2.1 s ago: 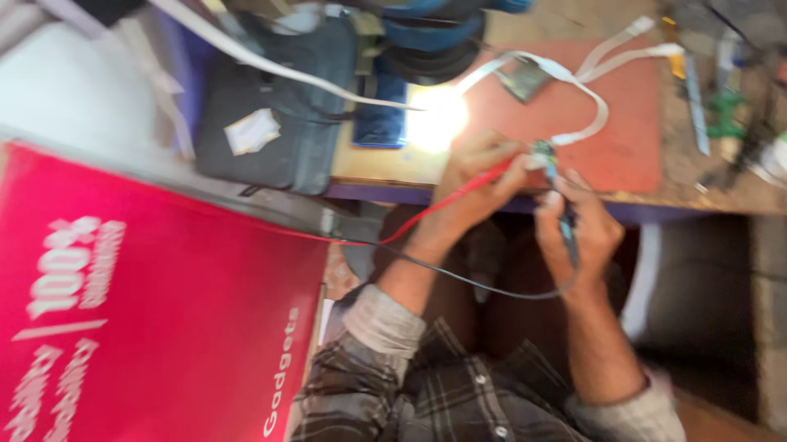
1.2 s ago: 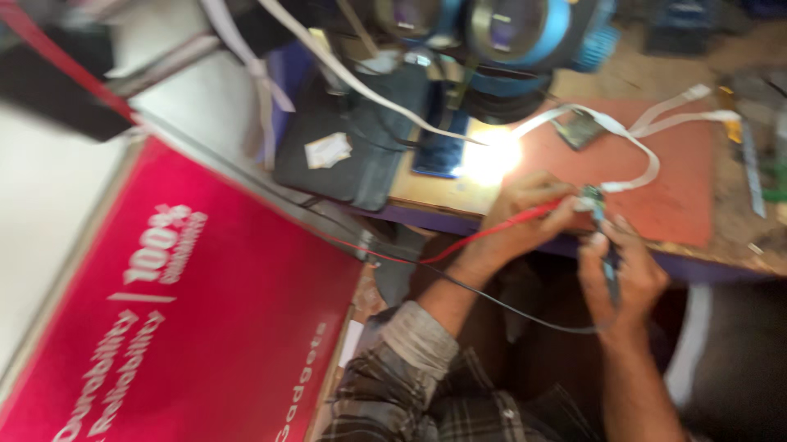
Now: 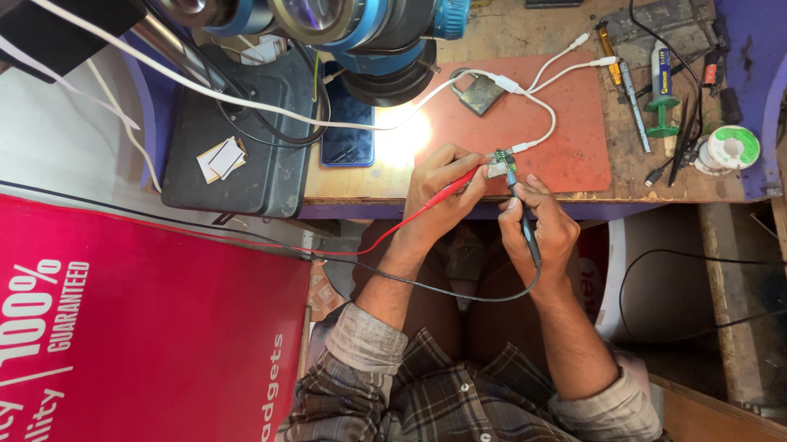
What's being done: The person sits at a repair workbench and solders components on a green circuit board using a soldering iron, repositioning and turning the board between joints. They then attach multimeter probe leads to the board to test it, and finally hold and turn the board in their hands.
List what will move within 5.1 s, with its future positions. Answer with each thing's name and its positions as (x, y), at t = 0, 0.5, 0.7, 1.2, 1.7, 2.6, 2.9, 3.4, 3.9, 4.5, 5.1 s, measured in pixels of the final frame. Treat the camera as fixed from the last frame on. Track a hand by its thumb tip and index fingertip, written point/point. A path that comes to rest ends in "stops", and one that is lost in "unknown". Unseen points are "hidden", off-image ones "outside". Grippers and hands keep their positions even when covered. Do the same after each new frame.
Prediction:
green circuit board: (497, 166) (497, 166) (497, 166) (497, 166) (497, 166) (497, 166) (493, 214) (453, 342) (421, 356) (389, 347) (526, 345)
red multimeter probe: (455, 187) (457, 187) (457, 186) (442, 184) (324, 275) hidden hidden hidden hidden hidden hidden
black multimeter probe: (525, 222) (524, 218) (524, 216) (536, 219) (415, 277) hidden hidden hidden hidden hidden hidden
white multi-head charging cable: (508, 83) (508, 83) (508, 83) (508, 83) (508, 83) (507, 91) (524, 164) (466, 267) (461, 266) (318, 292) (348, 262)
left hand: (484, 168)/(486, 158) (486, 171)/(484, 162) (486, 170)/(484, 160) (474, 167)/(474, 156) (344, 257)/(345, 245) (302, 357)/(299, 351) (429, 314)/(418, 267) (456, 340)/(459, 351) (424, 351)/(419, 380) (386, 363)/(405, 346) (522, 379)/(529, 292)
right hand: (514, 199)/(520, 188) (515, 198)/(520, 190) (516, 199)/(522, 186) (526, 198)/(531, 185) (411, 295)/(404, 291) (520, 162)/(523, 150) (528, 208)/(532, 198) (472, 334)/(469, 320) (487, 309)/(494, 298) (395, 316)/(379, 296) (559, 329)/(547, 302)

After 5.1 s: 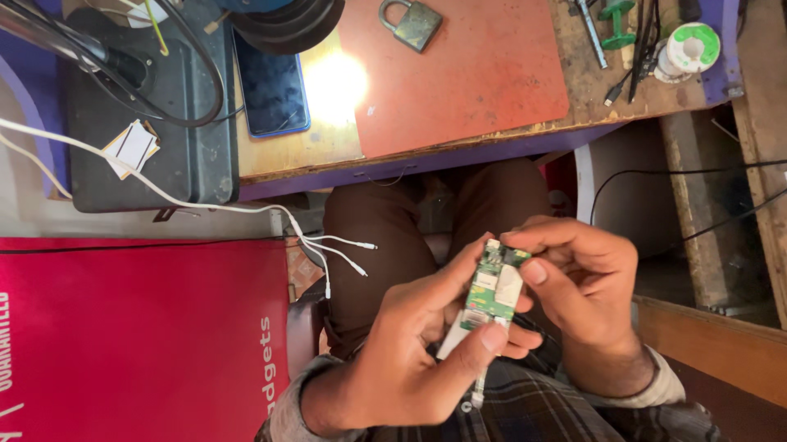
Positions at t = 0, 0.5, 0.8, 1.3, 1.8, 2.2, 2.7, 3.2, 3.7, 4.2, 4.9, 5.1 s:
green circuit board: (491, 297) (521, 369) (528, 383) (525, 385) (511, 361) (511, 257) (524, 214) (498, 131) (487, 80) (461, 78) (486, 89) (478, 91)
soldering iron: hidden hidden hidden hidden hidden hidden hidden hidden hidden hidden (623, 127) (659, 120)
left hand: (495, 328)/(494, 234) (502, 391)/(515, 291) (506, 407)/(515, 304) (504, 409)/(515, 303) (494, 384)/(514, 290) (402, 254)/(392, 214) (297, 251)/(285, 253) (483, 155)/(479, 140) (469, 95)/(476, 77) (447, 75)/(427, 45) (452, 119)/(479, 94) (448, 119)/(468, 100)
right hand: (532, 265)/(517, 240) (563, 317)/(544, 291) (573, 327)/(554, 302) (574, 331)/(553, 305) (561, 328)/(548, 291) (527, 246)/(532, 223) (537, 211)/(545, 193) (743, 105)/(715, 104) unknown

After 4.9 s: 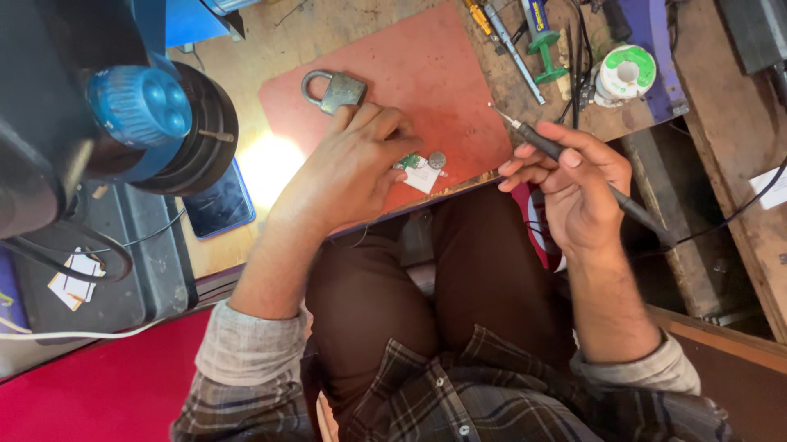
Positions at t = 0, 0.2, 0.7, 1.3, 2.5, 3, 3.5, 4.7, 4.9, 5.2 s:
green circuit board: (412, 166) (408, 164) (426, 113) (453, 99) (458, 90) stops
soldering iron: (572, 160) (603, 156) (606, 139) (516, 161) (514, 172) (512, 171) (517, 171) stops
left hand: (397, 178)/(418, 150) (395, 175)/(411, 154) (429, 117)/(429, 78) (451, 94)/(451, 53) (448, 92)/(449, 41) (450, 93)/(451, 46) (449, 97)/(454, 50) (455, 99)/(456, 59) stops
right hand: (571, 154)/(544, 128) (563, 127)/(547, 118) (536, 117)/(524, 98) (476, 155)/(468, 133) (476, 159)/(474, 143) (472, 159)/(471, 142) stops

